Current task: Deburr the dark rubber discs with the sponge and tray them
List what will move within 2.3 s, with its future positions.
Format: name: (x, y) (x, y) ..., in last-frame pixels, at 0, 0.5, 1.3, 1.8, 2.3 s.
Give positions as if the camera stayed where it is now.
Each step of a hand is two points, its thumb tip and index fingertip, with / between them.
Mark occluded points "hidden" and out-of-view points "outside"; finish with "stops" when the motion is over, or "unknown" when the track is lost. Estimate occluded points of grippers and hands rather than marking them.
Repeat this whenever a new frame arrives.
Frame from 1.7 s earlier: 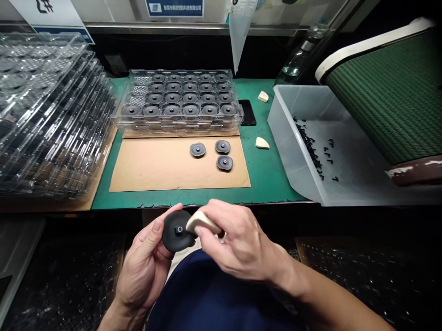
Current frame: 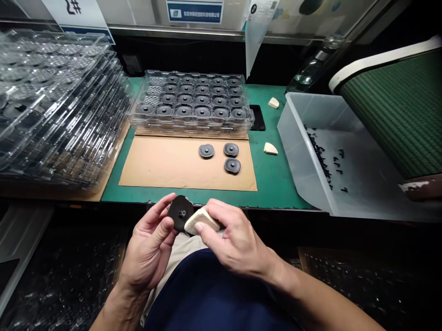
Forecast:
dark rubber disc: (181, 213) (179, 215) (182, 216) (184, 231) (187, 225)
cream sponge wedge: (200, 221) (201, 215) (194, 224) (194, 217) (223, 199)
left hand: (172, 213)/(173, 196) (170, 217)/(172, 199) (181, 231)/(171, 202) (179, 238)/(179, 210) (187, 217)/(188, 202)
right hand: (203, 219)/(211, 230) (198, 217)/(206, 224) (191, 222)/(204, 233) (195, 221)/(195, 223) (222, 200)/(220, 192)

